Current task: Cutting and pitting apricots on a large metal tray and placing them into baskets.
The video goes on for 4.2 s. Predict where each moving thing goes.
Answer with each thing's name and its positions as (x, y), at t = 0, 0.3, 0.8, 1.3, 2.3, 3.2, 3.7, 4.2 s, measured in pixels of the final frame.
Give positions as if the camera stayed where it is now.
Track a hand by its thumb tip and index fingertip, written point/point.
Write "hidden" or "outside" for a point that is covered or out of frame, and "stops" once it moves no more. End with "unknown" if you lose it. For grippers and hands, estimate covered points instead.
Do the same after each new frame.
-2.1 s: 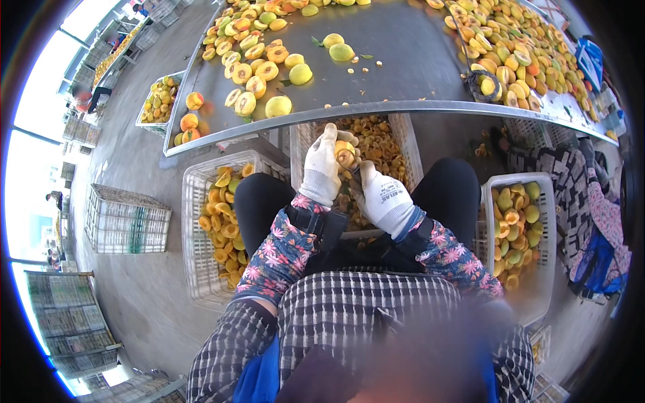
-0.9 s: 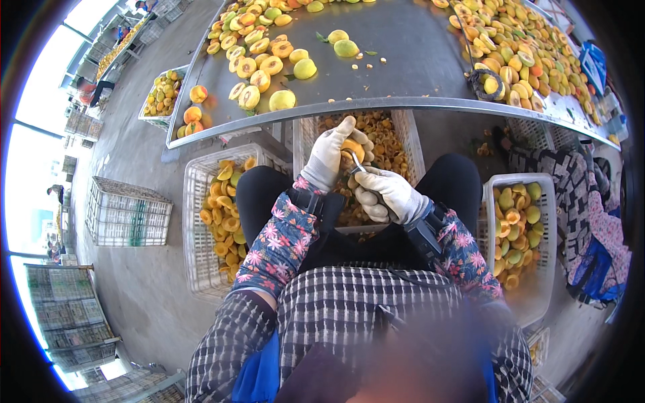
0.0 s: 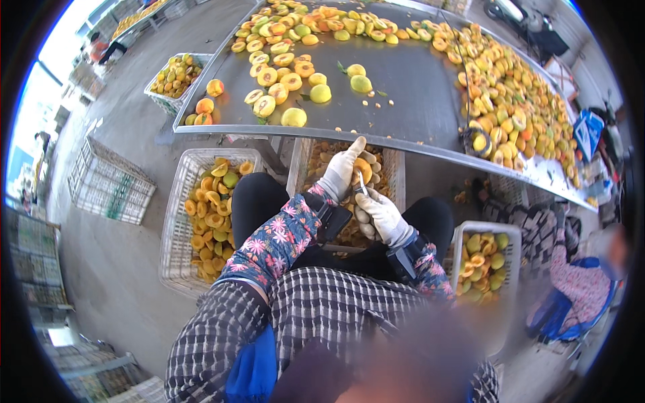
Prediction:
metal pitting knife: (363, 186) (363, 178) (367, 178) (370, 179) (365, 192) (350, 146) (346, 159) (345, 158)
yellow apricot half: (293, 118) (293, 118) (293, 118) (293, 118) (296, 118) (340, 130) (339, 140) (341, 139)
left hand: (361, 139)/(371, 161) (367, 134)/(376, 161) (358, 124)/(377, 155) (354, 120)/(376, 142) (300, 120)/(293, 109) (317, 109)/(341, 114) (327, 116)/(342, 123) (331, 116)/(343, 124)
right hand: (361, 195)/(356, 202) (362, 188)/(359, 195) (371, 180)/(359, 192) (386, 175)/(370, 187) (367, 204)/(368, 185) (347, 159)/(356, 144) (345, 171)/(351, 161) (340, 171)/(338, 158)

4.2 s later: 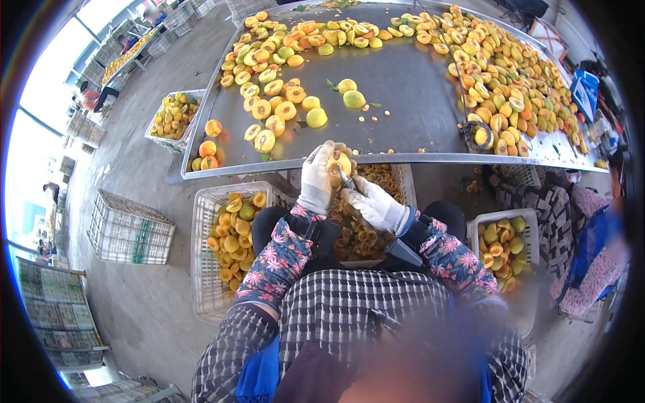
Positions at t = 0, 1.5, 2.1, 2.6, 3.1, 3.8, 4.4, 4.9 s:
metal pitting knife: (348, 181) (384, 173) (378, 188) (367, 198) (347, 167) (357, 174) (360, 178) (357, 185)
yellow apricot half: (340, 166) (342, 182) hidden hidden hidden hidden hidden hidden
pale yellow apricot half: (264, 141) (264, 141) (264, 141) (287, 139) (333, 153) (345, 162) (343, 166) (344, 168)
left hand: (326, 145)/(340, 149) (336, 158)/(342, 154) (251, 151)/(238, 139) (290, 145)/(276, 132) (306, 136)/(328, 131) (322, 140)/(344, 139) (323, 144)/(345, 139) (322, 144)/(342, 152)
right hand: (345, 195)/(341, 182) (385, 186)/(389, 163) (380, 199)/(384, 182) (371, 209)/(374, 192) (348, 180)/(352, 161) (360, 187)/(363, 174) (363, 191)/(370, 176) (356, 202)/(364, 187)

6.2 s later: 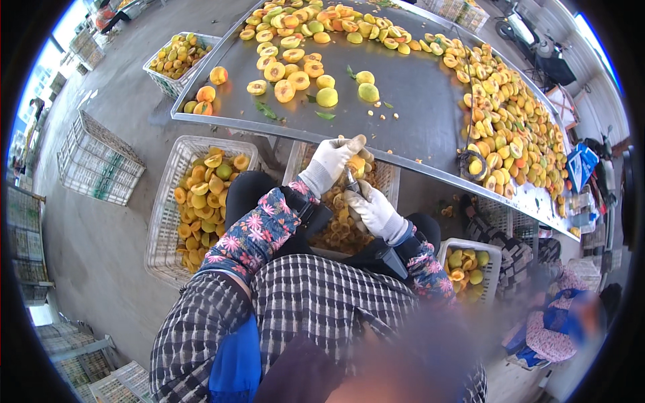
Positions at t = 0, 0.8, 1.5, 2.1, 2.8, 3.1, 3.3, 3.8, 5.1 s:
metal pitting knife: (353, 183) (366, 200) (352, 209) (359, 148) (357, 165) (361, 170) (370, 179) (363, 213) (412, 132)
pale yellow apricot half: (354, 164) (329, 169) hidden hidden hidden hidden hidden hidden hidden
orange apricot half: (284, 91) (284, 91) (289, 94) (336, 126) (355, 148) (362, 145) (368, 151) (324, 146) hidden
left hand: (362, 137)/(365, 153) (335, 138)/(343, 151) (292, 96)/(289, 80) (326, 109)/(340, 106) (351, 121)/(362, 130) (350, 117)/(365, 124) (361, 123)/(373, 130) (325, 122)/(333, 127) (291, 130)/(293, 132)
right hand: (348, 194)/(349, 195) (373, 206)/(369, 219) (356, 222)/(361, 219) (356, 169)/(360, 156) (352, 178)/(353, 166) (366, 169)/(350, 183) (382, 170)/(365, 188) (366, 224)/(373, 222) (404, 139)/(405, 137)

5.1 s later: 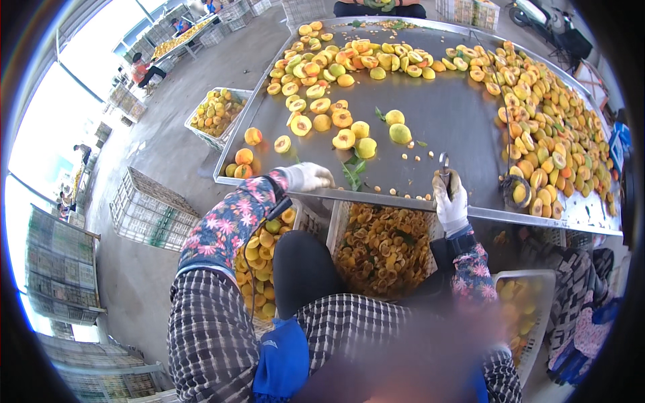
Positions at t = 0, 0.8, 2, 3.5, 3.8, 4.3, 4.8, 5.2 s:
metal pitting knife: (444, 171) (443, 173) (476, 178) (416, 198) (394, 214) (389, 226) (388, 227) (382, 233)
yellow-green apricot half: (366, 147) (366, 147) (366, 147) (375, 181) (381, 192) (378, 211) (373, 213) (374, 216)
green leaves: (353, 173) (364, 181) hidden hidden hidden hidden hidden hidden
left hand: (328, 184)/(330, 185) (374, 178)/(357, 150) (442, 171)/(438, 149) (361, 158)/(387, 166) (361, 173)/(384, 169) (367, 176)/(394, 191) (361, 182)/(387, 192) (356, 179)/(382, 200)
right hand: (437, 181)/(439, 177) (434, 183)/(437, 177) (473, 174)/(471, 173) (412, 213)/(416, 205) (388, 225)/(396, 216) (387, 238)/(395, 220) (387, 238)/(398, 225) (380, 247)/(388, 233)

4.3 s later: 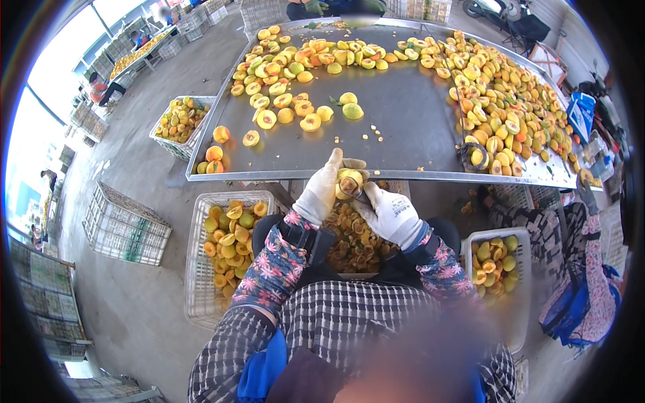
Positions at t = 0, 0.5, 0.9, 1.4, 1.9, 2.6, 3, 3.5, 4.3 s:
metal pitting knife: (361, 193) (360, 195) (355, 201) (354, 201) (358, 198) (366, 216) (373, 224) (364, 238) (364, 182)
yellow-green apricot half: (349, 183) (345, 185) (346, 186) (348, 186) (351, 184) (357, 190) (276, 190) hidden hidden
orange apricot half: (310, 122) (310, 122) (310, 122) (310, 122) (310, 122) (310, 122) (310, 122) (312, 124) (352, 168)
left hand: (336, 150)/(361, 162) (330, 157)/(355, 163) (326, 152)/(352, 170) (342, 155)/(360, 176) (331, 153)/(361, 169) (347, 153)/(357, 175) (280, 170)/(284, 177) (316, 122)/(303, 118) (335, 145)/(352, 146)
right hand: (361, 205)/(365, 188) (361, 205)/(369, 193) (355, 214)/(361, 201) (352, 212)/(353, 209) (357, 207)/(359, 204) (372, 204)/(362, 224) (378, 235)/(374, 226) (371, 247)/(368, 230) (363, 194)/(371, 181)

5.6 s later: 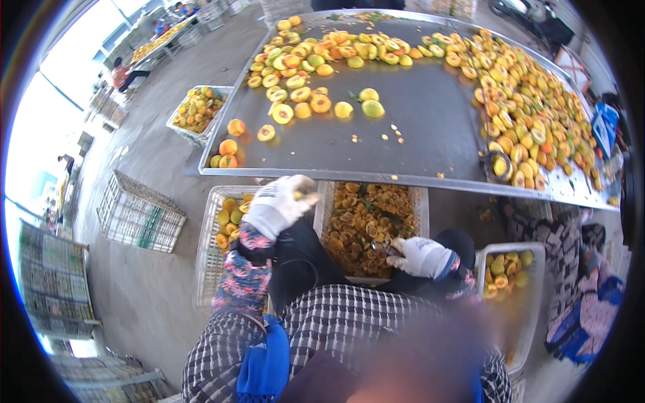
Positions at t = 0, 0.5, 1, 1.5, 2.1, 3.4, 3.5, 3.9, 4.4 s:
metal pitting knife: (385, 249) (373, 235) (365, 187) (375, 199) (372, 194) (394, 255) (395, 254) (408, 155) (410, 156)
yellow apricot half: (266, 133) (264, 137) (325, 145) (363, 183) (361, 181) (339, 195) (339, 195) hidden hidden
yellow apricot half: (283, 114) (283, 114) (283, 114) (283, 114) (283, 114) (283, 114) (283, 114) (275, 117) (309, 128)
left hand: (314, 199)/(306, 185) (266, 136)/(254, 131) (315, 134)/(327, 127) (352, 155)/(370, 162) (330, 154)/(356, 165) (339, 189)/(340, 195) (331, 199)/(327, 199) (274, 123)/(260, 110) (315, 128)/(313, 119)
right hand: (390, 258)/(397, 251) (373, 246)/(382, 239) (366, 205)/(369, 196) (377, 211)/(385, 191) (370, 208)/(380, 191) (399, 263)/(401, 250) (402, 266)/(404, 254) (400, 165)/(400, 159) (401, 165)/(400, 160)

